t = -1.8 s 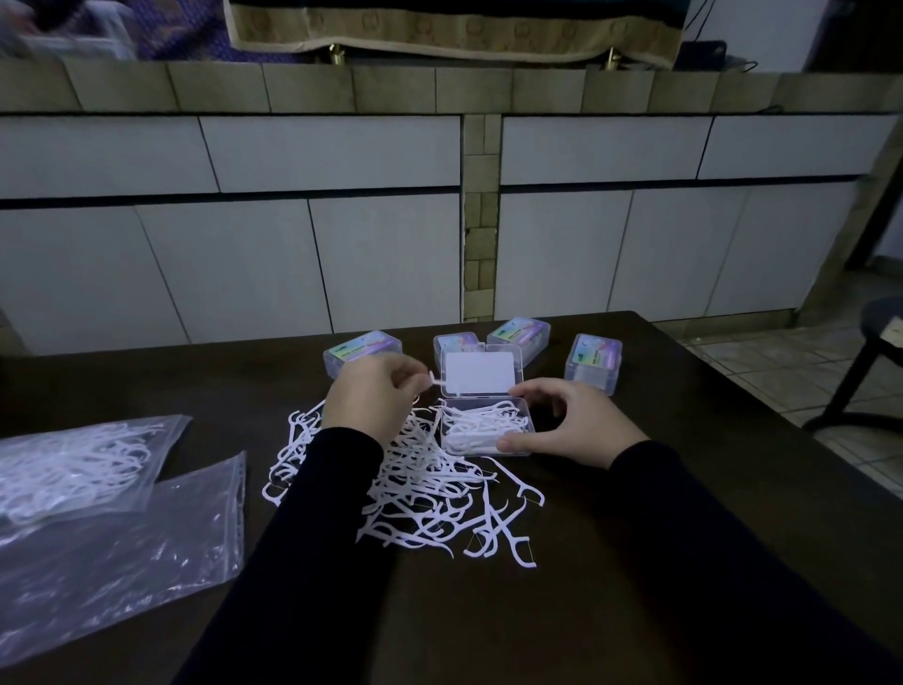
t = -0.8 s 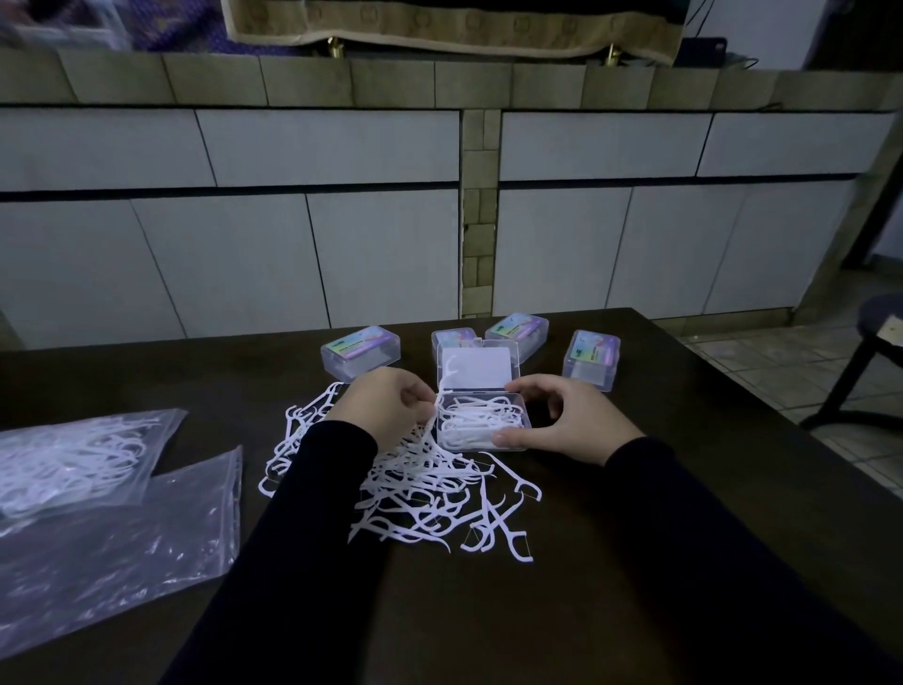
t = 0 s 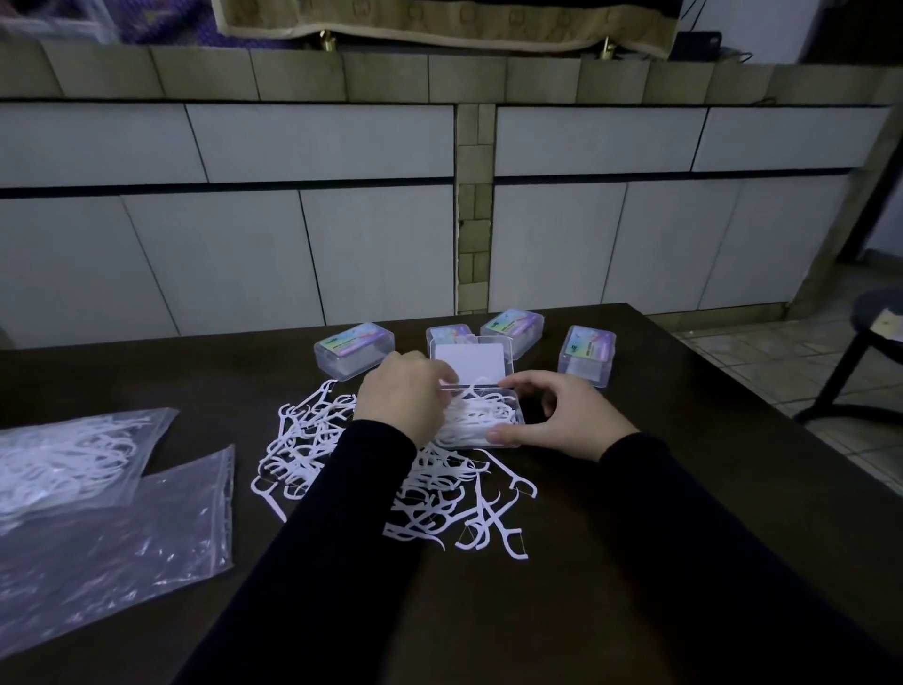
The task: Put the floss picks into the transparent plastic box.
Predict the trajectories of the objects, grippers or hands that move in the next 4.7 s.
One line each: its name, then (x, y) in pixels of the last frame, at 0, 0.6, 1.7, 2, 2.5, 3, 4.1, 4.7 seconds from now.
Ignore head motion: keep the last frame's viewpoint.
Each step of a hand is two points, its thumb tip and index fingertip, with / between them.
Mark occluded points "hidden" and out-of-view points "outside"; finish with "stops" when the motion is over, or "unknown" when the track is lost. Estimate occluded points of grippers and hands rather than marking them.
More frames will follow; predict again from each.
white floss pick: (467, 387) (482, 397) hidden hidden hidden hidden hidden hidden
small bunch of white floss picks: hidden hidden (407, 445) (397, 410) (394, 349) (410, 351) (463, 393) (472, 399)
white floss pick: hidden hidden (450, 457) (447, 437) (475, 368) (461, 403) hidden hidden
left hand: (450, 384)/(459, 367) (474, 398)/(476, 392) (419, 452)/(414, 439) (415, 415)/(411, 411) (392, 357)/(391, 364) (409, 358)/(409, 360) (444, 399)/(445, 392) (469, 405)/(462, 397)
right hand: (489, 429)/(497, 377) (488, 430)/(496, 376) (439, 452)/(438, 437) (447, 433)/(447, 430) (490, 365)/(491, 359) (470, 393)/(467, 379) (483, 439)/(489, 372) (485, 442)/(487, 373)

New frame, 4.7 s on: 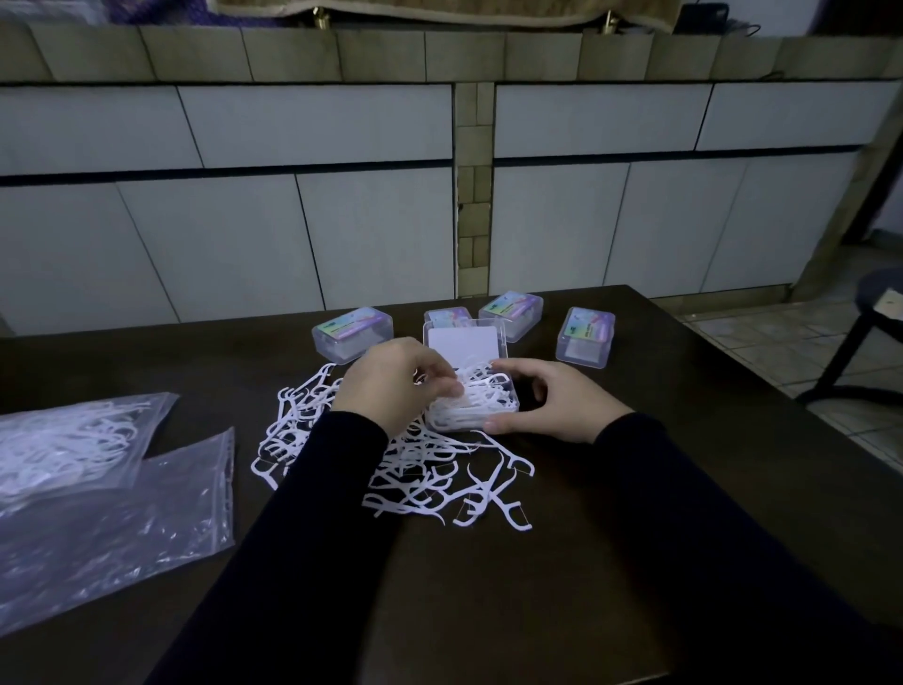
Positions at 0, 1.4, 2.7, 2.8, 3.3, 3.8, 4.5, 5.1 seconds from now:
left hand: (466, 385)/(460, 378) (517, 409)/(485, 344) (463, 380)/(458, 380) (472, 371)/(470, 370) (468, 382)/(471, 380) (417, 380)/(417, 376) (439, 342)/(435, 310) (488, 399)/(492, 373)
right hand: (483, 422)/(485, 354) (491, 418)/(485, 356) (482, 422)/(485, 356) (481, 422)/(486, 355) (481, 421)/(484, 355) (482, 420)/(484, 355) (484, 420)/(512, 335) (490, 410)/(502, 352)

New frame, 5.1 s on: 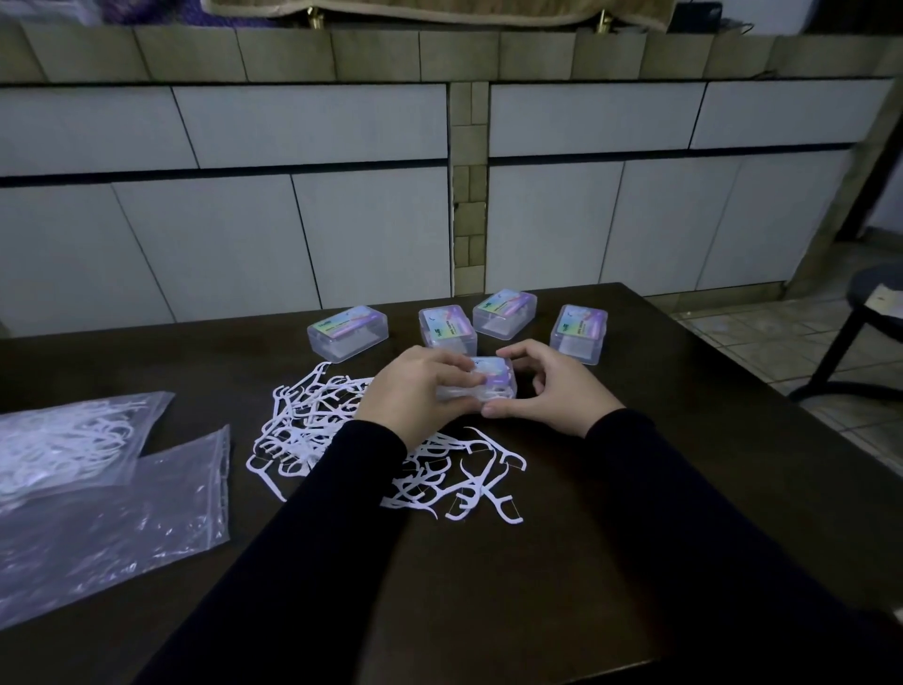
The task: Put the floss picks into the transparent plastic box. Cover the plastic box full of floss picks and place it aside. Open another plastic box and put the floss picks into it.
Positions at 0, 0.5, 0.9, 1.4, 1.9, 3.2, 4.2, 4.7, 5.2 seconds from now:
clear plastic box with colorful label: (478, 381) (489, 380) (471, 384) (471, 384) (509, 377) (561, 372) (577, 369) stops
clear plastic box with colorful label: (447, 331) (447, 331) (447, 331) (410, 313) (383, 319) (389, 358) (418, 364) (417, 356) (422, 353)
left hand: (481, 396)/(485, 370) (487, 394)/(496, 363) (419, 316)/(429, 303) (431, 323)/(408, 339) (404, 339)/(390, 334) (403, 374)/(399, 336) (437, 351)/(403, 358) (383, 326)/(379, 330) (380, 336)/(382, 349)
right hand: (483, 406)/(495, 349) (496, 406)/(503, 348) (476, 314)/(474, 312) (433, 342)/(438, 344) (417, 356)/(412, 363) (409, 382)/(423, 348) (424, 392)/(426, 343) (430, 394)/(446, 342) (431, 383)/(455, 326)

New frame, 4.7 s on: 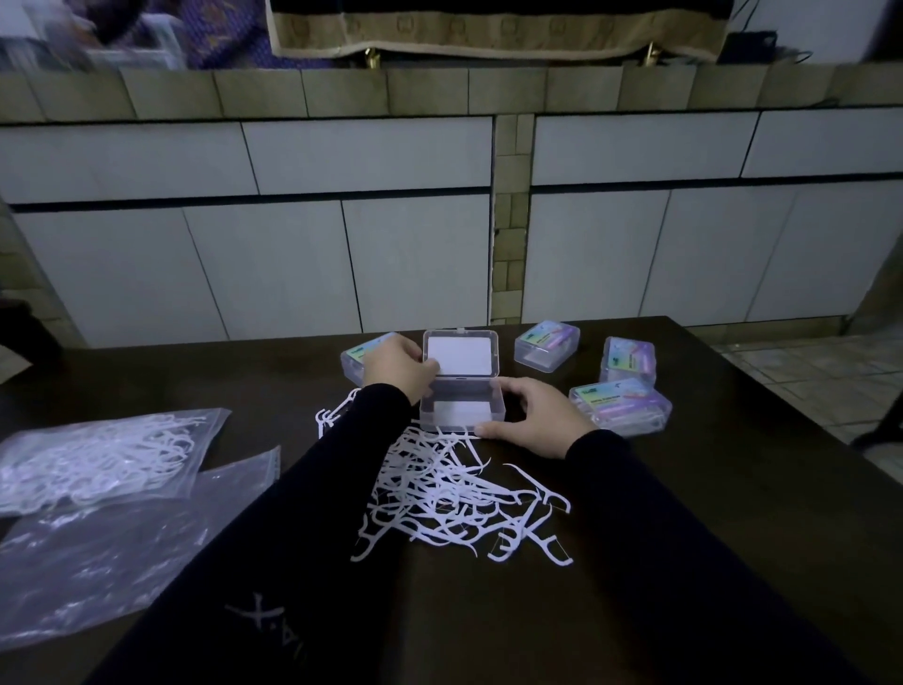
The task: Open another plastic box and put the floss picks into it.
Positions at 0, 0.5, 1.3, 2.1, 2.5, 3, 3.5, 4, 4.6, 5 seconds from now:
small bunch of white floss picks: hidden hidden hidden hidden (346, 437) (377, 350) (411, 302) (422, 325) (427, 332) (461, 338)
small bunch of white floss picks: hidden hidden hidden hidden (427, 439) (438, 393) (487, 322) (485, 369) (469, 407) hidden
left hand: (427, 355)/(423, 358) (424, 364)/(425, 377) (345, 411)/(318, 441) (365, 447)/(356, 445) (357, 432)/(348, 439) (372, 359)/(366, 366) (410, 312)/(410, 311) (419, 336)/(420, 335) (424, 337)/(425, 338) (463, 346)/(456, 345)
right hand: (471, 426)/(488, 373) (473, 415)/(497, 358) (391, 414)/(414, 416) (401, 449)/(409, 426) (423, 427)/(427, 437) (437, 380)/(433, 383) (498, 332)/(494, 323) (485, 359)/(487, 356) (471, 390)/(496, 353) (461, 417)/(480, 367)

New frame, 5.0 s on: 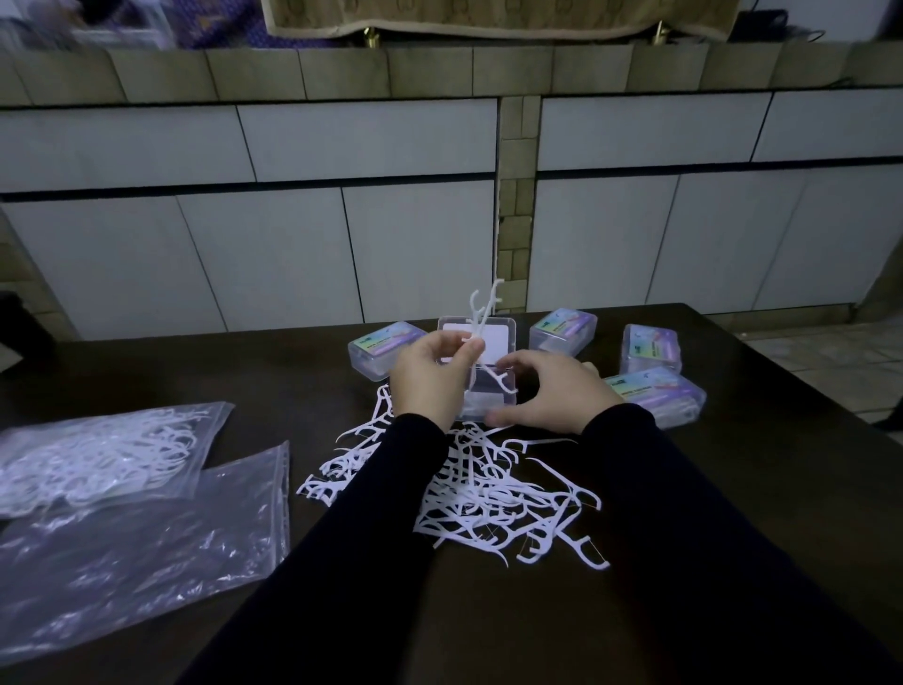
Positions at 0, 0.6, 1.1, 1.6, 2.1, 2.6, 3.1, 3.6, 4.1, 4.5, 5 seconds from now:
small bunch of white floss picks: (481, 325) (474, 381) (486, 400) (483, 398) (472, 401) (472, 401) (472, 401) (472, 401) hidden hidden hidden
small bunch of white floss picks: hidden hidden hidden hidden hidden hidden (454, 439) (450, 426) (453, 384) (442, 334) (453, 345)
white floss pick: hidden hidden hidden hidden hidden hidden hidden (476, 453) (487, 434) (479, 362) (462, 395)
left hand: (480, 334)/(473, 333) (445, 363)/(458, 360) (467, 382)/(487, 383) (477, 375)/(472, 386) (465, 413)/(482, 407) (455, 436)/(458, 425) (448, 445)/(453, 426) (434, 423)/(439, 416) (437, 380)/(442, 379) (431, 335)/(435, 333) (439, 346)/(442, 345)
right hand: (478, 409)/(496, 356) (479, 411)/(497, 358) (480, 407)/(497, 355) (479, 411)/(495, 357) (483, 410)/(497, 356) (488, 413)/(497, 354) (474, 445)/(482, 424) (474, 442)/(487, 432) (493, 414)/(497, 409) (491, 351)/(492, 350) (465, 383)/(468, 380)

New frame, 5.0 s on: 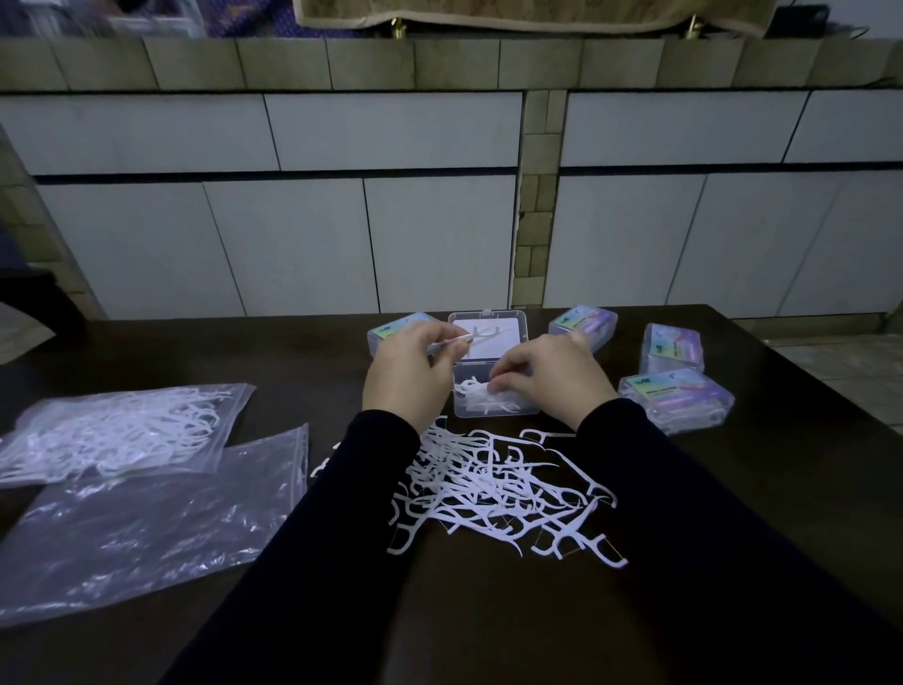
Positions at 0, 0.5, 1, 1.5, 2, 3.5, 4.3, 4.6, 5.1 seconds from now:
small bunch of white floss picks: (473, 336) (507, 354) (498, 370) (489, 392) hidden hidden hidden hidden hidden
small bunch of white floss picks: hidden hidden hidden hidden (434, 400) (477, 348) (491, 384) (505, 392) hidden
left hand: (460, 337)/(463, 336) (498, 351)/(502, 349) (484, 368)/(484, 360) (469, 363)/(469, 371) (433, 426)/(429, 391) (461, 335)/(464, 345) (484, 366)/(482, 364) (498, 377)/(495, 388) (547, 494)/(536, 424)
right hand: (483, 375)/(486, 372) (499, 402)/(511, 354) (500, 402)/(510, 353) (502, 407)/(511, 349) (450, 458)/(464, 421) (503, 377)/(509, 366) (495, 403)/(514, 351) (496, 408)/(515, 355) (530, 471)/(538, 416)

